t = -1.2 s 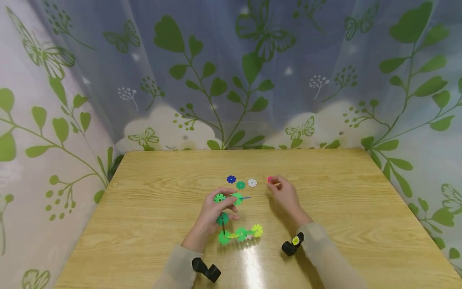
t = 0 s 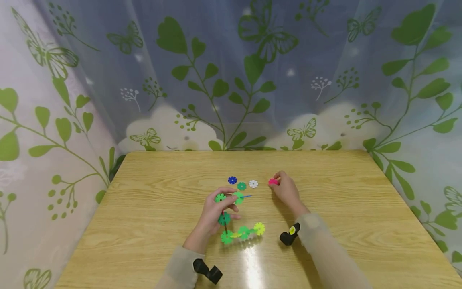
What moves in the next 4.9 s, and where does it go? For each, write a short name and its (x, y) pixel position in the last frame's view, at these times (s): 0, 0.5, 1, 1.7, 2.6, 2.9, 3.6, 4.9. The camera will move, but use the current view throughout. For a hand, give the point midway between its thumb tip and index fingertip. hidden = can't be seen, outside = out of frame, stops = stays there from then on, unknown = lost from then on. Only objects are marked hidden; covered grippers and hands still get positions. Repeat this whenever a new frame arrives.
snowflake block assembly: (225, 218) (225, 217) (227, 217) (227, 216) (228, 218) (230, 218) (230, 218) (234, 233)
pink snowflake block: (274, 182) (264, 188) (257, 191) (258, 190) (255, 195) (255, 195) (255, 195) (248, 198)
left hand: (237, 192) (236, 190) (237, 188) (235, 187) (238, 190) (238, 190) (239, 190) (246, 200)
right hand: (270, 179) (263, 182) (256, 185) (258, 185) (254, 190) (253, 189) (253, 189) (248, 192)

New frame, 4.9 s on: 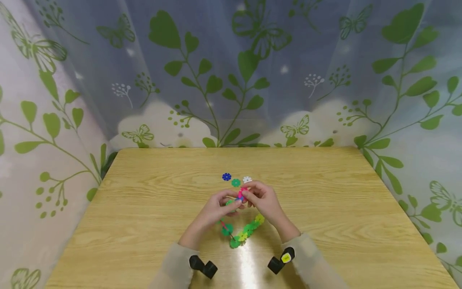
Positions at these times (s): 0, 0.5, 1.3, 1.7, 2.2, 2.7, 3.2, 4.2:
snowflake block assembly: (228, 230) (227, 234) (226, 230) (225, 229) (226, 228) (227, 228) (232, 229) (238, 230)
pink snowflake block: (243, 194) (236, 196) (225, 189) (223, 188) (221, 187) (222, 187) (227, 187) (229, 189)
white snowflake block: (247, 179) (247, 179) (247, 179) (247, 179) (247, 179) (254, 180) (251, 183) (238, 189)
left hand: (240, 196) (240, 197) (226, 184) (224, 183) (222, 182) (224, 182) (228, 183) (232, 182)
right hand: (242, 188) (237, 191) (249, 181) (252, 175) (246, 176) (253, 177) (249, 182) (237, 190)

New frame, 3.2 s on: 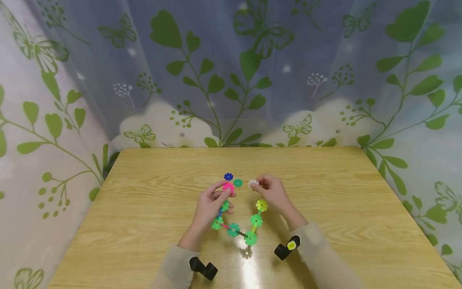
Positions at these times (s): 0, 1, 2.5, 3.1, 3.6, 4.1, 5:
pink snowflake block: (229, 188) (231, 189) (230, 189) (225, 189) (217, 189) stops
white snowflake block: (253, 184) (240, 190) (239, 191) (233, 191) (227, 189) stops
right hand: (251, 183) (239, 190) (236, 191) (240, 190) (246, 180) (245, 178) (239, 180)

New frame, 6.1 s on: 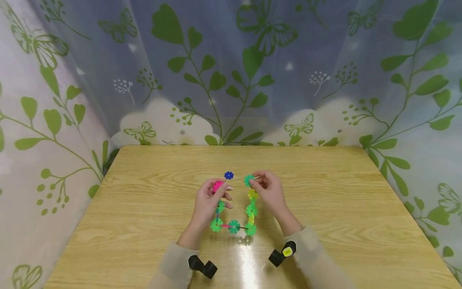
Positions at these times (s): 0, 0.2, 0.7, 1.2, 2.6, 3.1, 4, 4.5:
snowflake block assembly: (234, 226) (234, 227) (235, 226) (236, 226) (237, 225) (234, 230) (228, 229) (225, 230)
pink snowflake block: (218, 186) (220, 187) (219, 186) (220, 187) (219, 189) (218, 191) (213, 192) (210, 192)
teal snowflake block: (249, 180) (242, 186) (239, 187) (240, 187) (234, 188) (235, 191) (230, 191) (228, 192)
right hand: (250, 177) (243, 182) (240, 183) (240, 183) (235, 185) (237, 186) (245, 176) (235, 173)

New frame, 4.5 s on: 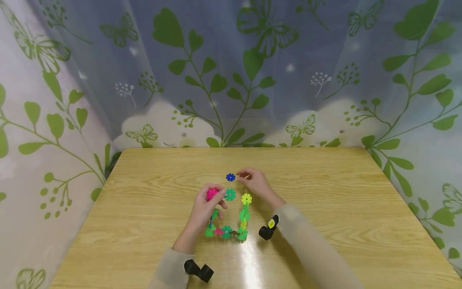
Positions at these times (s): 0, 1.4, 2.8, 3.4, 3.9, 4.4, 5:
snowflake block assembly: (227, 232) (226, 230) (235, 230) (240, 228) (234, 230) (233, 228) (234, 226)
dark blue snowflake block: (230, 177) (241, 173) (245, 191) (244, 191) (242, 192) (238, 188) (236, 186)
right hand: (237, 175) (238, 173) (242, 189) (240, 190) (248, 186) (249, 192) (245, 193)

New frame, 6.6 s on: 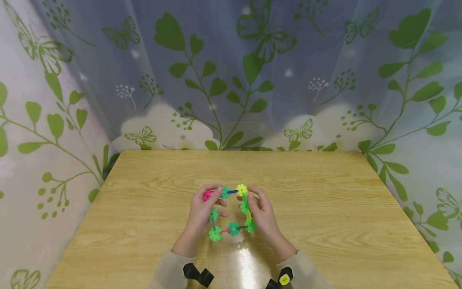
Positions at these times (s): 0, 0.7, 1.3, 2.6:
pink snowflake block: (208, 196) (213, 198) (213, 199) (222, 194)
teal snowflake block: (224, 193) (229, 195) (229, 195) (238, 195)
dark blue snowflake block: (233, 191) (238, 193) (237, 195) (246, 195)
left hand: (223, 185) (229, 189) (229, 189) (235, 188)

